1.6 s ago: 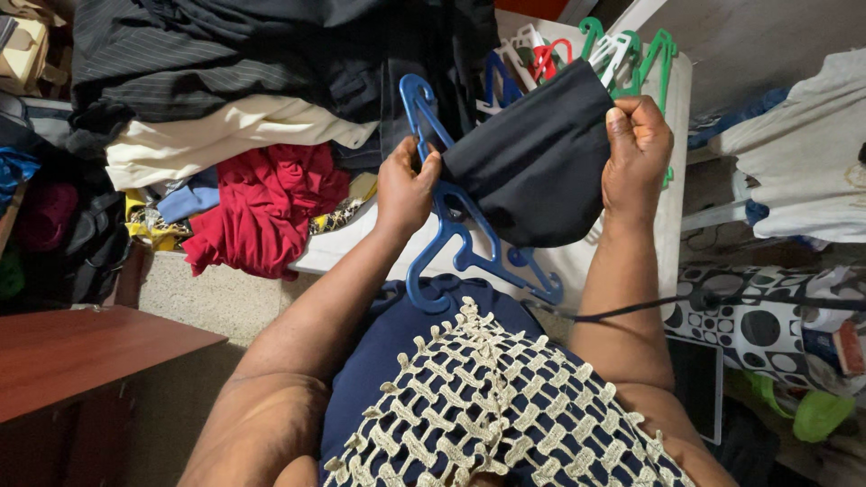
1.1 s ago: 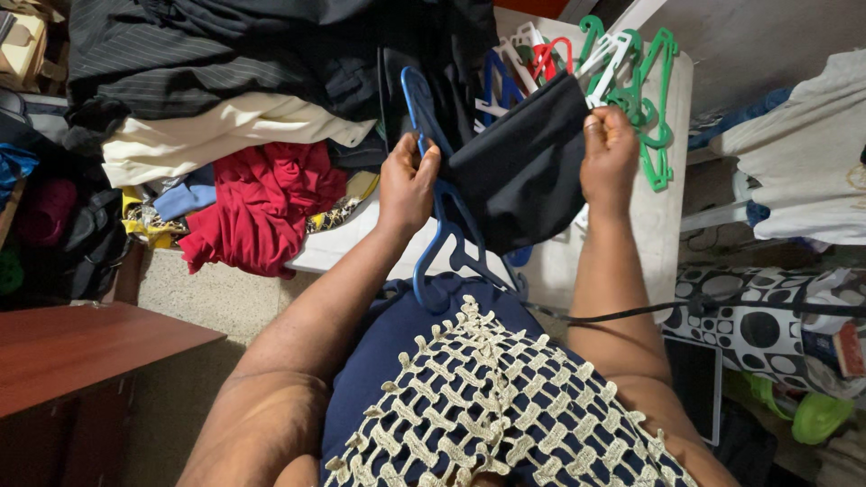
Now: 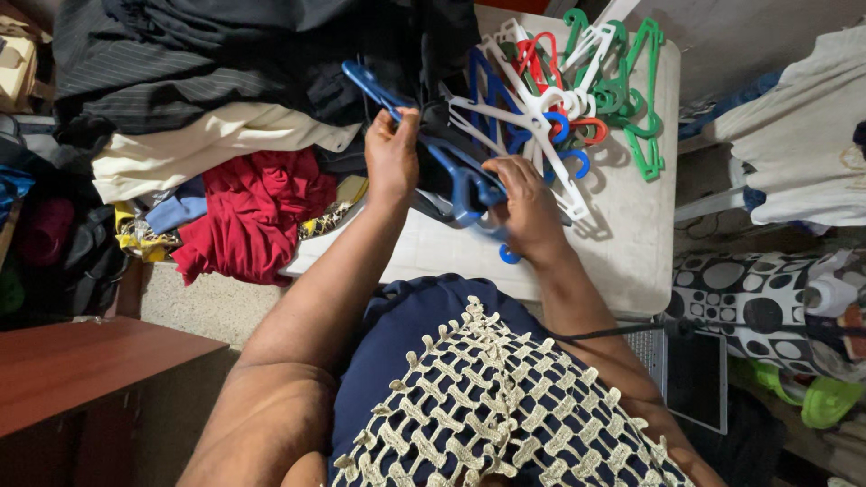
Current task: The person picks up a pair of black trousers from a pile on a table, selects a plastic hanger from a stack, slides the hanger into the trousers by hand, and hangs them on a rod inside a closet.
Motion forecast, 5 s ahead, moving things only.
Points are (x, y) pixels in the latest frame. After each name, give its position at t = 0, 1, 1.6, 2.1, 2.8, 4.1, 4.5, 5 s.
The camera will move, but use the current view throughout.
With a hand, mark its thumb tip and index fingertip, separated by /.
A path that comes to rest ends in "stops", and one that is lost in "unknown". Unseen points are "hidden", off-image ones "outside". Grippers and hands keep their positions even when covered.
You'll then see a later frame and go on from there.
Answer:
black trousers: (436, 156) (497, 172) (525, 227) (502, 287) (393, 400) (478, 237) (381, 153) (311, 109)
large blue plastic hanger: (440, 146) (526, 122) (515, 154) (501, 205) (404, 303) (559, 204) (551, 169) (496, 173)
left hand: (412, 108)/(414, 119) (452, 148)/(452, 136) (490, 188)/(482, 184) (465, 250)/(458, 237) (360, 365)/(356, 348) (476, 217)/(460, 194) (453, 208)/(454, 204) (446, 176)/(453, 174)
right hand: (493, 200)/(488, 167) (565, 174)/(560, 153) (559, 197)/(553, 183) (546, 251)/(539, 235) (463, 362)/(458, 347) (602, 258)/(595, 252) (582, 223)/(577, 220) (519, 231)/(517, 231)

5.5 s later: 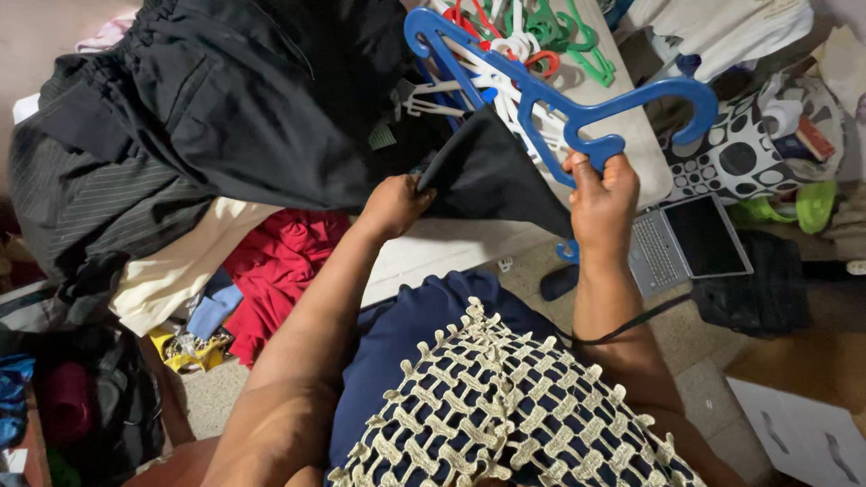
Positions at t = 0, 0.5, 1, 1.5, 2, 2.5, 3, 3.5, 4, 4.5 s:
black trousers: (318, 142) (345, 152) (468, 253) (630, 371) (644, 435) outside outside outside (653, 475) (649, 475)
large blue plastic hanger: (534, 101) (525, 135) (607, 209) (649, 291) (677, 359) (598, 460) outside (671, 469) (697, 468) (700, 461)
left hand: (435, 193)/(424, 192) (475, 182)/(481, 172) (594, 250)/(591, 246) (633, 337)/(620, 338) (642, 423)/(623, 417) outside (573, 474)/(564, 475) (617, 456)/(621, 460) (625, 447)/(614, 438) (619, 438)/(623, 428)
right hand: (577, 151)/(572, 151) (562, 183)/(557, 178) (653, 258)/(644, 250) (698, 332)/(688, 329) (735, 401)/(732, 399) outside outside outside outside outside

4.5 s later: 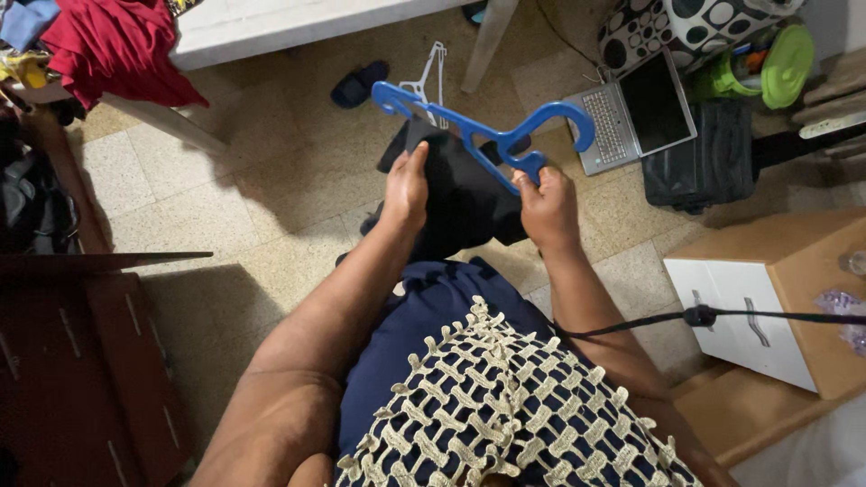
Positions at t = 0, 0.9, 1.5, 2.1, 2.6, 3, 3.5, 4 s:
black trousers: (460, 196) (438, 132) (386, 119) (344, 101) (351, 100) (356, 92) (378, 122) (379, 130)
large blue plastic hanger: (480, 135) (462, 40) (400, 42) (358, 46) (359, 30) (386, 35) (406, 57) (395, 61)
left hand: (423, 144)/(435, 145) (397, 93)/(410, 97) (331, 56)/(347, 49) (295, 56)/(315, 50) (348, 97)/(355, 77) (368, 106)/(374, 88) (338, 70)/(357, 75) (335, 75)/(354, 77)
right hand: (519, 172)/(519, 170) (510, 87)/(510, 90) (441, 85)/(442, 85) (400, 84)/(405, 87) (393, 80)/(398, 85) (415, 89)/(416, 96) (436, 110)/(433, 109) (431, 102)/(431, 109)

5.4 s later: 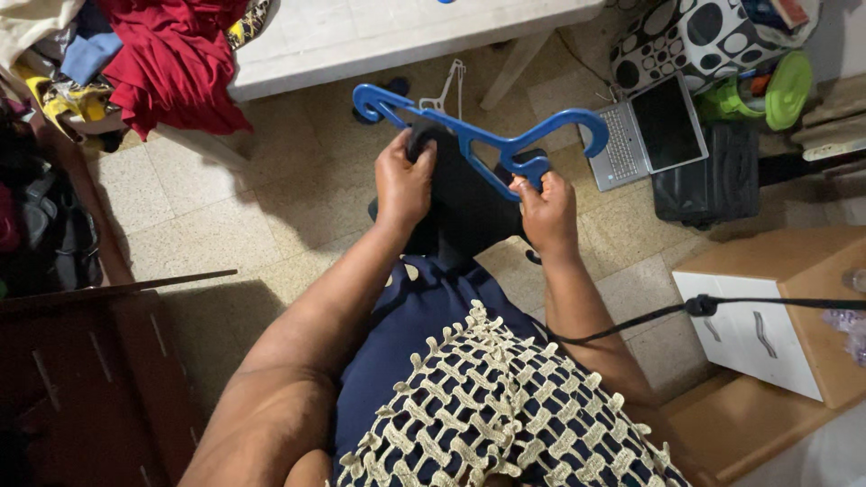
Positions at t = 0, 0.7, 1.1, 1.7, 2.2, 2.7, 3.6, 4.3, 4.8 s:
black trousers: (463, 200) (444, 213) (439, 215) (444, 182) (444, 189) (464, 191) (446, 191) (478, 222) (478, 169)
large blue plastic hanger: (479, 143) (453, 166) (437, 157) (430, 123) (432, 121) (452, 111) (445, 127) (472, 175) (514, 184)
left hand: (433, 142)/(431, 136) (411, 151)/(419, 155) (387, 147)/(402, 150) (368, 137)/(383, 132) (364, 133)/(383, 125) (377, 141)/(407, 121) (370, 149)/(399, 134) (434, 167)/(456, 172) (450, 161)/(470, 165)
right hand: (517, 174)/(513, 179) (493, 198)/(492, 196) (492, 211)/(500, 191) (477, 208)/(493, 178) (512, 181)/(506, 156) (536, 166)/(533, 149) (508, 157)/(525, 142) (540, 169)/(554, 175) (546, 151)/(558, 123)

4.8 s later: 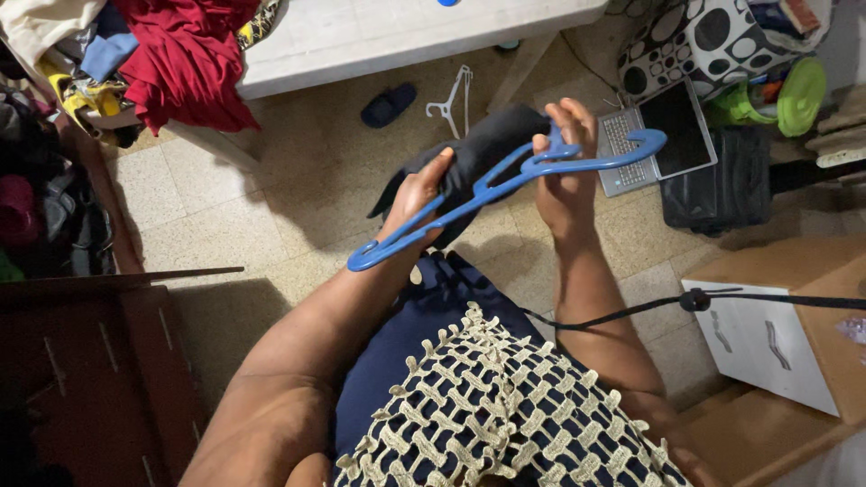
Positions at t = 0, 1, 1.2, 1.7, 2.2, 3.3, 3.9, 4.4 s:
black trousers: (474, 160) (447, 128) (446, 116) (446, 144) (495, 170) (482, 204) (492, 205) (493, 219)
large blue plastic hanger: (507, 173) (507, 144) (510, 146) (549, 145) (551, 128) (496, 124) (505, 125) (500, 136)
left hand: (445, 151)/(466, 157) (448, 145)/(457, 139) (439, 141)/(447, 125) (347, 131)/(372, 134) (408, 194)/(403, 201) (459, 152)/(447, 139) (471, 152)/(454, 152) (478, 148)/(470, 164)
right hand: (536, 137)/(550, 110) (515, 157)/(507, 137) (513, 159)/(511, 140) (548, 157)/(550, 130) (549, 156)/(550, 122) (523, 159)/(513, 146) (531, 160)/(522, 150) (529, 170)/(524, 161)

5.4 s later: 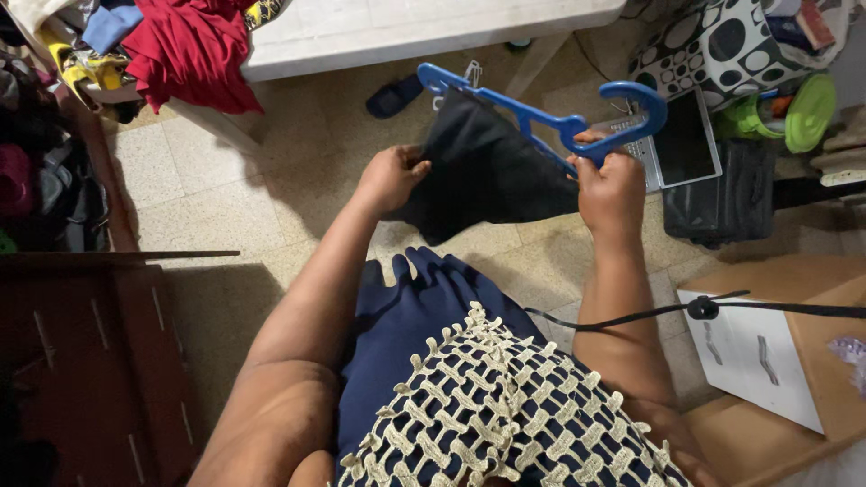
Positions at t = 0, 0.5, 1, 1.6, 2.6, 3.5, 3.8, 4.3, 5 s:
black trousers: (484, 173) (500, 175) (523, 198) (538, 203) (428, 179) (300, 153) (296, 136) (350, 91) (381, 76)
large blue plastic hanger: (536, 124) (541, 128) (539, 129) (554, 135) (422, 87) (250, 39) (239, 29) outside outside
left hand: (430, 165)/(424, 154) (457, 131)/(448, 134) (506, 151)/(507, 158) (490, 152)/(480, 143) (369, 121)/(352, 108) (240, 132)/(220, 121) (221, 100)/(214, 87) (297, 67)/(266, 53) (346, 46)/(355, 41)
right hand: (580, 152)/(577, 138) (592, 158)/(592, 147) (586, 157)/(583, 148) (608, 166)/(606, 154) (478, 120)/(474, 109) (329, 59)/(311, 43) (315, 43)/(302, 28) outside outside

